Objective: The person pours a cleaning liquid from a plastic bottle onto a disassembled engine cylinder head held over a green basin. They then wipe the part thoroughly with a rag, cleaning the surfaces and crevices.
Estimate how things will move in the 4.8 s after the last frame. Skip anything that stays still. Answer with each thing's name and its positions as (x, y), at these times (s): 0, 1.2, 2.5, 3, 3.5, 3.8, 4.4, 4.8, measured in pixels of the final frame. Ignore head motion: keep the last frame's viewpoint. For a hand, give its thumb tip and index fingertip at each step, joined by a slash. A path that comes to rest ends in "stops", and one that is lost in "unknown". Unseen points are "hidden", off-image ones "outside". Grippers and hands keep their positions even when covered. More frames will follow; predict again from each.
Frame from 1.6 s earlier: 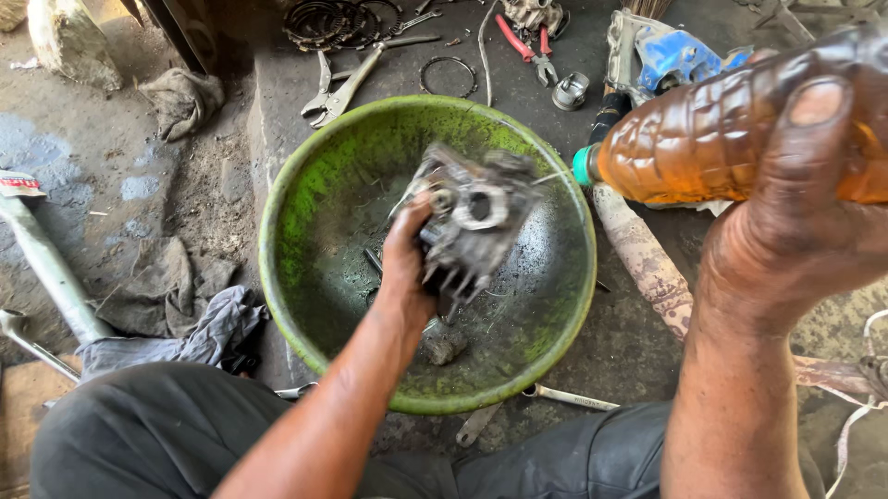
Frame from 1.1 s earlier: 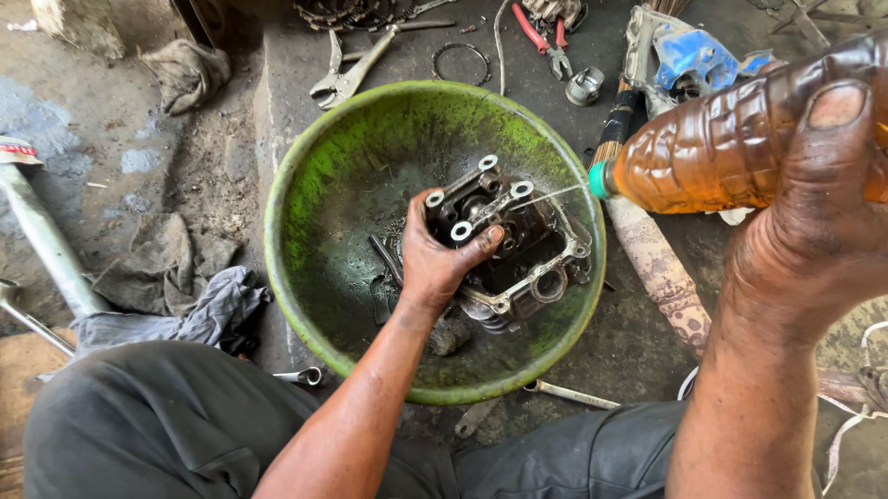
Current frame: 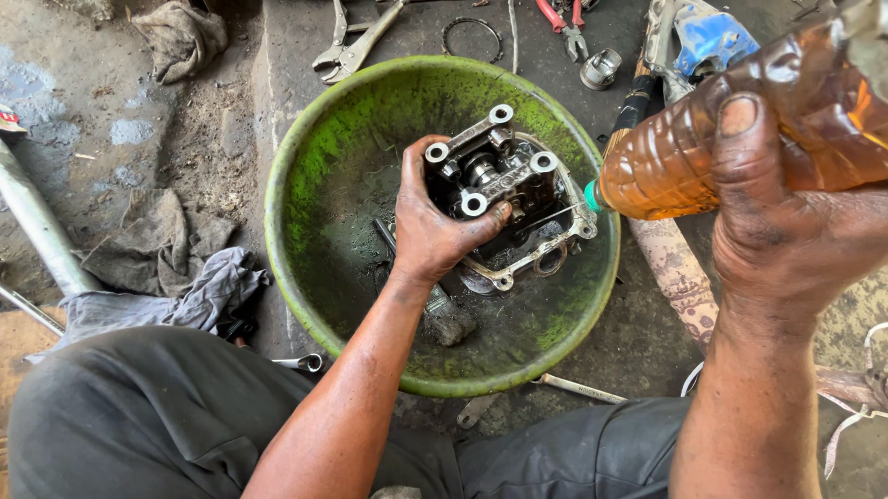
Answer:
metal engine cylinder head: (506, 201) (500, 203) (504, 190) (533, 206) (543, 222) (542, 217) (529, 208) (521, 188)
plastic bottle of amber liquid with green cap: (749, 132) (778, 141) (760, 151) (800, 139) (804, 138) (824, 140) (813, 129) (822, 122)
left hand: (505, 209)/(449, 142) (435, 192)/(483, 184) (426, 189)/(482, 181) (476, 207)/(525, 211) (494, 226)/(537, 240) (489, 219)/(534, 227) (476, 211)/(519, 223) (471, 194)/(511, 200)
right hand: (740, 136)/(787, 88) (850, 154)/(810, 131) (790, 134)/(797, 106) outside/(884, 112) (878, 132)/(868, 107) (872, 145)/(873, 111) (847, 128)/(857, 102) (863, 114)/(870, 88)

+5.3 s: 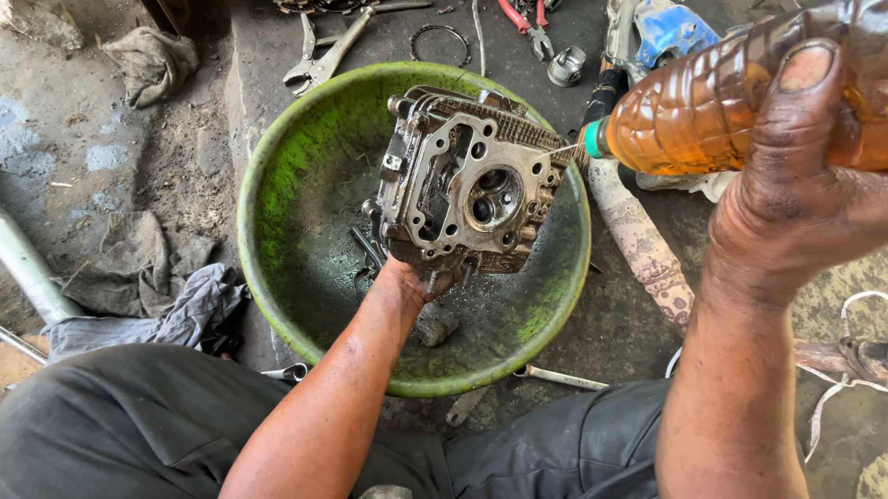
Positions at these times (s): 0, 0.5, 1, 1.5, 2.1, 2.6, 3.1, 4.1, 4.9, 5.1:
metal engine cylinder head: (468, 183) (456, 177) (452, 172) (452, 174) (468, 186) (455, 174) (461, 175) (474, 185) (468, 178) (470, 176)
plastic bottle of amber liquid with green cap: (749, 101) (752, 106) (731, 104) (721, 114) (709, 116) (698, 123) (703, 122) (737, 118) (720, 108) (726, 106)
left hand: (437, 200)/(461, 203) (420, 200)/(448, 210) (408, 196)/(446, 202) (411, 193)/(452, 200) (445, 204)/(466, 204) (431, 201)/(461, 203) stops
right hand: (796, 83)/(805, 59) (781, 85)/(802, 66) (755, 95)/(798, 78) (789, 91)/(788, 78) (767, 102)/(771, 85) (726, 109)/(770, 86) (730, 105)/(751, 91) (743, 101)/(780, 77) (745, 79)/(772, 72) (758, 78)/(781, 58)

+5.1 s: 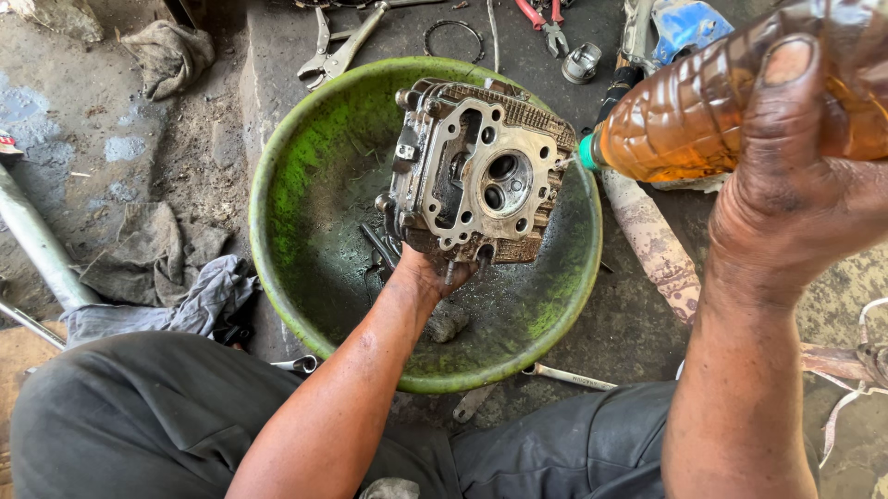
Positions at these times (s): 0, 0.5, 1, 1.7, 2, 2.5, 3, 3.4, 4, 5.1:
metal engine cylinder head: (480, 172) (486, 180) (500, 192) (502, 189) (495, 198) (479, 192) (488, 195) (490, 196) (481, 186) (476, 180)
plastic bottle of amber liquid with green cap: (742, 100) (760, 100) (804, 101) (802, 106) (811, 111) (793, 103) (772, 106) (764, 112) (754, 109) (745, 116)
left hand: (446, 194)/(472, 199) (430, 174)/(504, 183) (445, 201)/(534, 204) (440, 203)/(535, 212) (450, 190)/(524, 201) (449, 202)/(504, 211) (450, 191)/(503, 207) (445, 191)/(497, 204) (430, 199)/(510, 203) (439, 200)/(478, 206)
right hand: (776, 71)/(801, 51) (796, 82)/(849, 49) (777, 84)/outside (750, 108)/outside (853, 82)/(882, 63) (808, 87)/(829, 66) (770, 99)/(829, 70) (745, 108)/(809, 76) (749, 99)/(819, 64) (725, 109)/(856, 72)

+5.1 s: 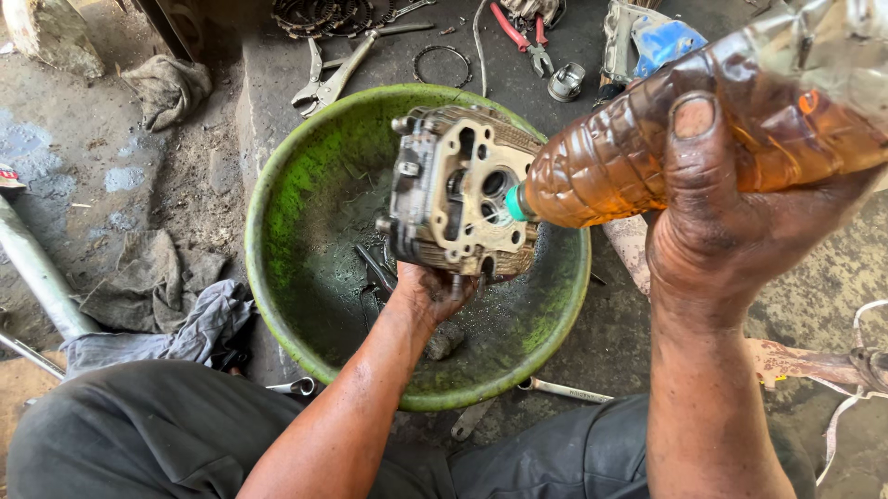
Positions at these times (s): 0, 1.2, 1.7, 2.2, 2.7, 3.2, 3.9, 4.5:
metal engine cylinder head: (465, 193) (479, 228) (483, 228) (471, 211) (456, 213) (459, 212) (473, 220) (461, 187)
left hand: (430, 214)/(469, 218) (442, 227)/(463, 217) (448, 224)/(470, 216) (444, 215)/(405, 167) (473, 213)/(404, 147) (469, 207)/(404, 151) (426, 205)/(447, 199) (415, 207)/(459, 195)
right hand: (687, 123)/(808, 83) (747, 124)/(775, 99) (737, 126)/(749, 108) (720, 126)/(744, 96) (661, 131)/(710, 92) (636, 143)/(695, 77) (747, 121)/(745, 102) (715, 116)/(735, 90)

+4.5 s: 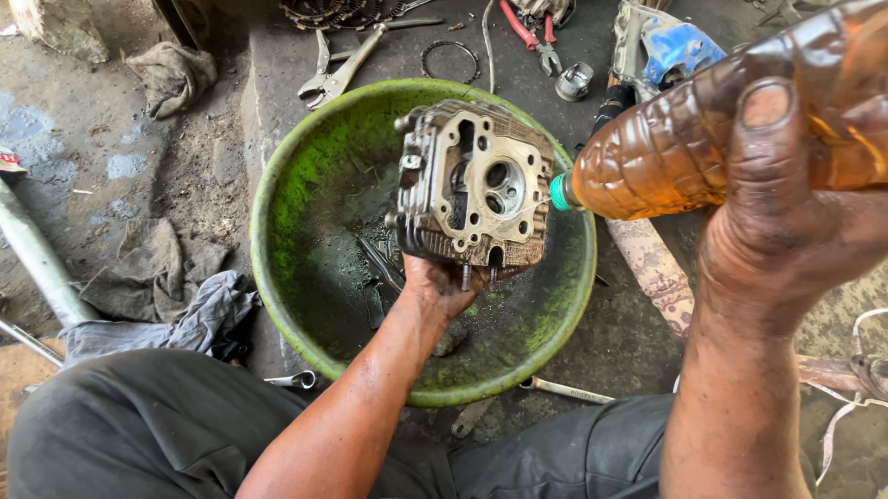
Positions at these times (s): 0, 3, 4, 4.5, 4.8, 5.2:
metal engine cylinder head: (475, 184) (501, 261) stops
plastic bottle of amber liquid with green cap: (733, 128) hidden hidden hidden hidden (805, 126)
left hand: (427, 203)/(471, 193) (435, 244)/(476, 227) stops

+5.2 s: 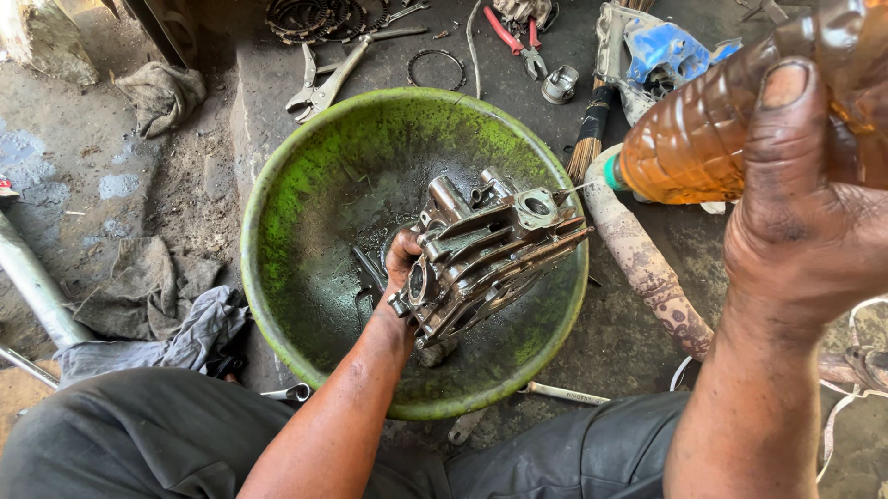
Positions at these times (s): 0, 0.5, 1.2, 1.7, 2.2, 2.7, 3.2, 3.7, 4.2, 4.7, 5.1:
metal engine cylinder head: (487, 258) (490, 253) (507, 266) (507, 260) (484, 227) (467, 217) (472, 219) (482, 221) (476, 230) (472, 235) (461, 209)
plastic bottle of amber liquid with green cap: (756, 118) (731, 131) (707, 136) (688, 141) (705, 150) (703, 140) (714, 132) (703, 135) (699, 139) (698, 143) (704, 132)
left hand: (422, 244)/(455, 228) (424, 240)/(462, 228) (444, 264)/(475, 190) (454, 241)/(471, 195) (438, 235)/(470, 243) (435, 218)/(475, 219) (450, 243)/(480, 242) (448, 246)/(487, 243) (415, 208)/(478, 208) (399, 213)/(457, 208) (413, 224)/(473, 222)
right hand: (784, 120)/(796, 84) (771, 131)/(789, 89) (747, 126)/(748, 102) (658, 146)/(706, 94) (735, 150)/(744, 122) (727, 147)/(736, 118) (732, 115)/(746, 85) (686, 128)/(746, 91) (711, 130)/(724, 94) (708, 142)/(735, 113) (687, 134)/(713, 94)

